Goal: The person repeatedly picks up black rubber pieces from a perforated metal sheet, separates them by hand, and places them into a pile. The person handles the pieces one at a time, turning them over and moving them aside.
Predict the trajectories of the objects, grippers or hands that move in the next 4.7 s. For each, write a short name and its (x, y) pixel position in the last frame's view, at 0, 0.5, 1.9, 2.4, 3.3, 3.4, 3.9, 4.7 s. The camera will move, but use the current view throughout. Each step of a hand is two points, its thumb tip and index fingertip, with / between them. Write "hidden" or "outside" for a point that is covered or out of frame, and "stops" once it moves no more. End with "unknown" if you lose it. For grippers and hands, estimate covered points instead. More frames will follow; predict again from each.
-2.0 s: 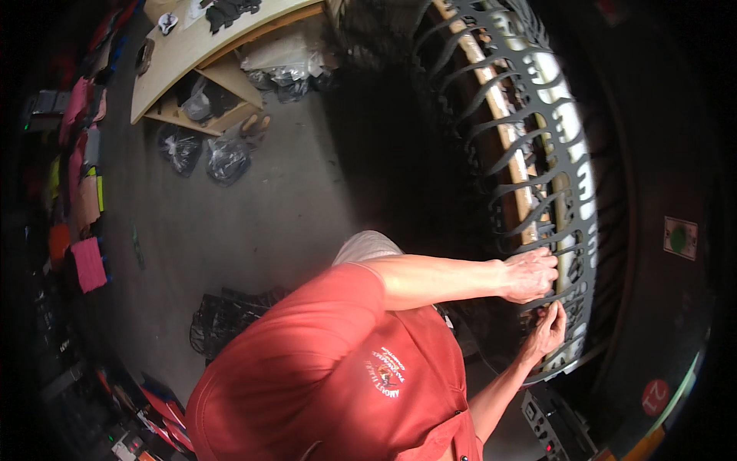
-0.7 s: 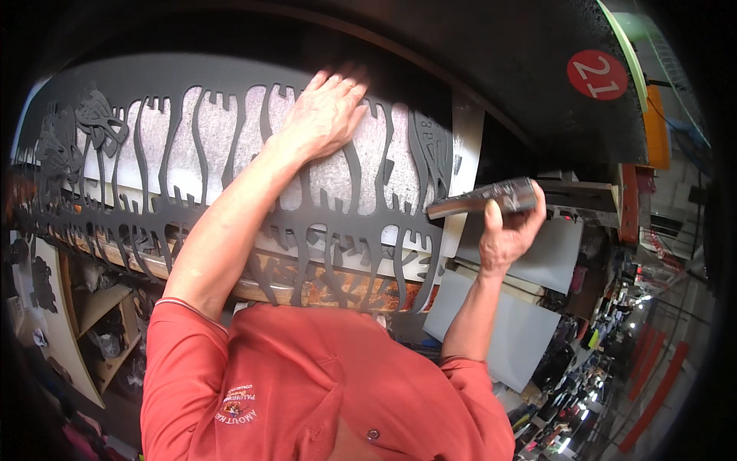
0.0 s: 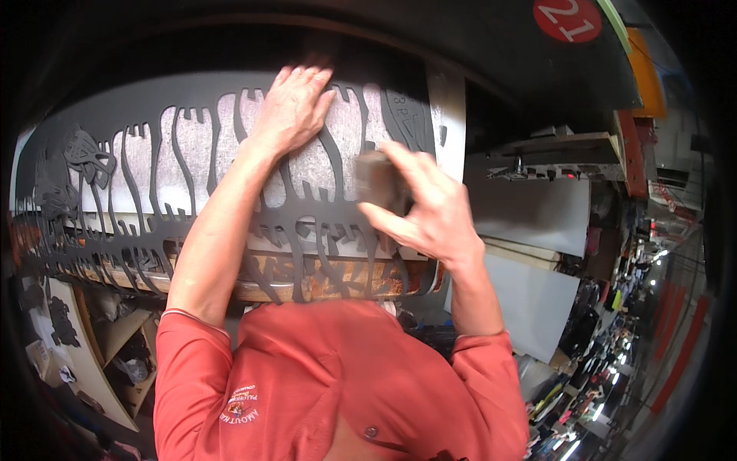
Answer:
metal cutting die: (380, 182) (351, 191) stops
perforated black rubber sheet: (276, 213) (276, 214) (205, 92) stops
black rubber cut piece: (408, 124) (412, 119) (291, 133) (50, 198) hidden hidden hidden hidden
bunch of black rubber pieces: (53, 187) (53, 187) (53, 187) (53, 187) (58, 169) (57, 167) (40, 173) (24, 191)
small stack of black rubber pieces: (89, 158) (89, 158) (89, 158) (89, 158) (68, 136) (68, 136) (53, 149) (39, 166)
left hand: (328, 94)/(325, 69) (330, 96)/(326, 70) (290, 135)/(306, 122) (58, 202)/(61, 195) (71, 159)/(42, 168) (69, 159)/(42, 167) (46, 179)/(42, 177) (39, 202)/(36, 187)
right hand: (386, 201)/(399, 143) (432, 160)/(431, 143) (324, 216)/(334, 164) (211, 167)/(205, 148) (80, 152)/(82, 128) (79, 156)/(81, 130) (66, 193)/(61, 168) (44, 189)/(53, 148)

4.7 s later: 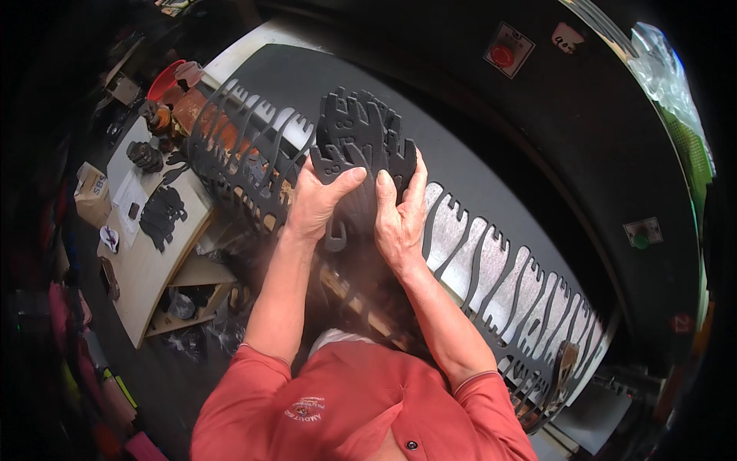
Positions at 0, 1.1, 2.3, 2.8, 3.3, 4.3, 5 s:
metal cutting die: (564, 366) (564, 366) (564, 366) (561, 359) (552, 328) (439, 190) (426, 206)
perforated black rubber sheet: (449, 184) (449, 184) (449, 184) (449, 184) (412, 263) (386, 188) (376, 193)
bunch of black rubber pieces: (360, 138) (144, 239) (146, 229) stops
left hand: (360, 172)/(354, 144) (137, 233)/(136, 240) (341, 152)/(346, 130) (414, 194)/(405, 168) (409, 186)/(409, 178) (401, 223)/(410, 221) (283, 81)/(281, 66)
right hand: (382, 172)/(410, 143) (442, 206)/(447, 186) (523, 288)/(547, 284) (554, 351)/(578, 354) (536, 325)/(566, 320) (442, 223)/(468, 180) (421, 208)/(437, 202)

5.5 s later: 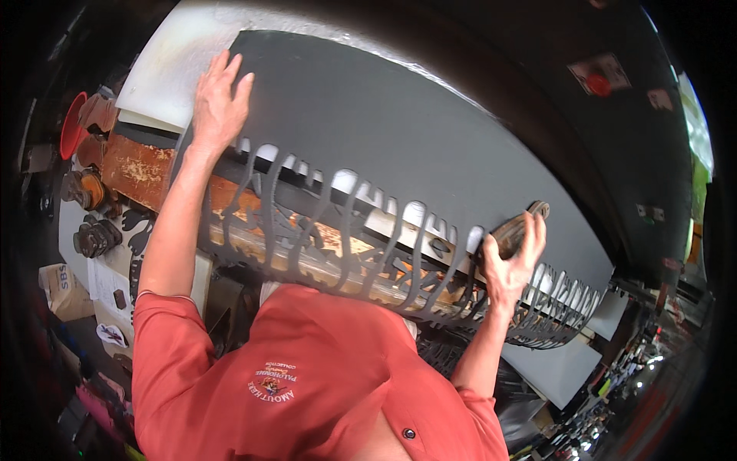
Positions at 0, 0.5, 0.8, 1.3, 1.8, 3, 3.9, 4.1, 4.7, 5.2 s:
metal cutting die: (516, 230) (438, 148) (244, 63) (250, 76) (246, 74) hidden hidden hidden hidden (219, 123)
perforated black rubber sheet: (380, 173) (354, 152) (390, 143) (389, 154) (375, 148) (387, 216) (335, 221) (341, 233) (341, 228) (286, 201)
white cutting board: (184, 63) (184, 63) (184, 63) (184, 63) (184, 63) (157, 80) hidden hidden (160, 114) (157, 126)
left hand: (247, 76)/(235, 55) (244, 83)/(243, 57) (236, 80)/(231, 46) (242, 81)/(244, 49) (220, 93)/(224, 69) (271, 207)/(256, 215) (282, 190)/(273, 189) (280, 187)/(272, 187) (276, 201)/(273, 198) (212, 153)/(214, 137)
right hand: (489, 235)/(522, 217) (419, 207)/(455, 166) (273, 126)/(278, 74) (286, 146)/(291, 81) (286, 150)/(297, 91) (279, 128)/(304, 100) outside outside outside (240, 158)/(253, 112)

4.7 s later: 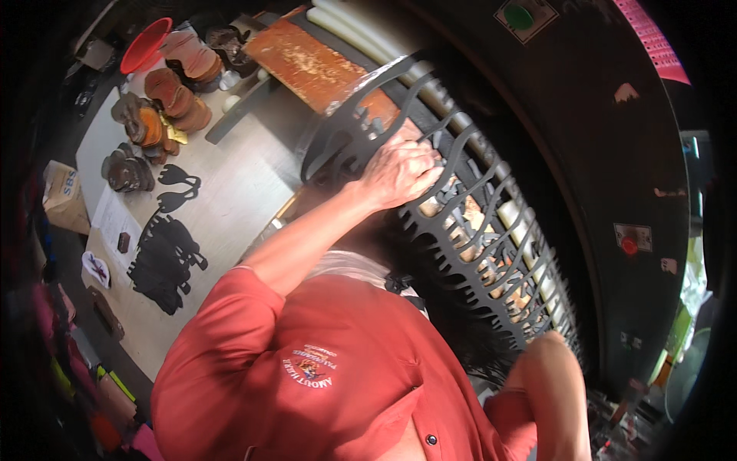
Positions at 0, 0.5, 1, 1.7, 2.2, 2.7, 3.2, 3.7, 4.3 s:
metal cutting die: hidden (418, 88) (470, 102) (449, 132) (475, 151) (471, 149) (446, 122) (447, 129) (455, 142)
perforated black rubber sheet: (484, 213) (444, 176) (444, 176) (444, 176) (444, 176) (444, 176) (444, 176) (444, 176) (455, 213)
black rubber cut piece: hidden hidden (467, 112) (436, 140) (329, 89) (183, 217) (240, 190) hidden hidden
white cutting board: (368, 40) (335, 50) (335, 50) (335, 50) (335, 50) (335, 50) (335, 50) (335, 50) (329, 49)
left hand: (438, 172)/(428, 169) (390, 104)/(395, 94) (392, 111)/(388, 87) (427, 129)/(433, 129) (281, 81)/(290, 81) (163, 180)/(161, 187) (285, 84)/(285, 91) (414, 136)/(420, 132) (384, 222)/(376, 221)
right hand: outside (401, 125)/(430, 96) (492, 113)/(475, 104) (463, 139)/(451, 127) (484, 175)/(482, 157) (457, 182)/(478, 159) (435, 157)/(461, 129) (437, 173)/(468, 148) (480, 195)/(490, 187)

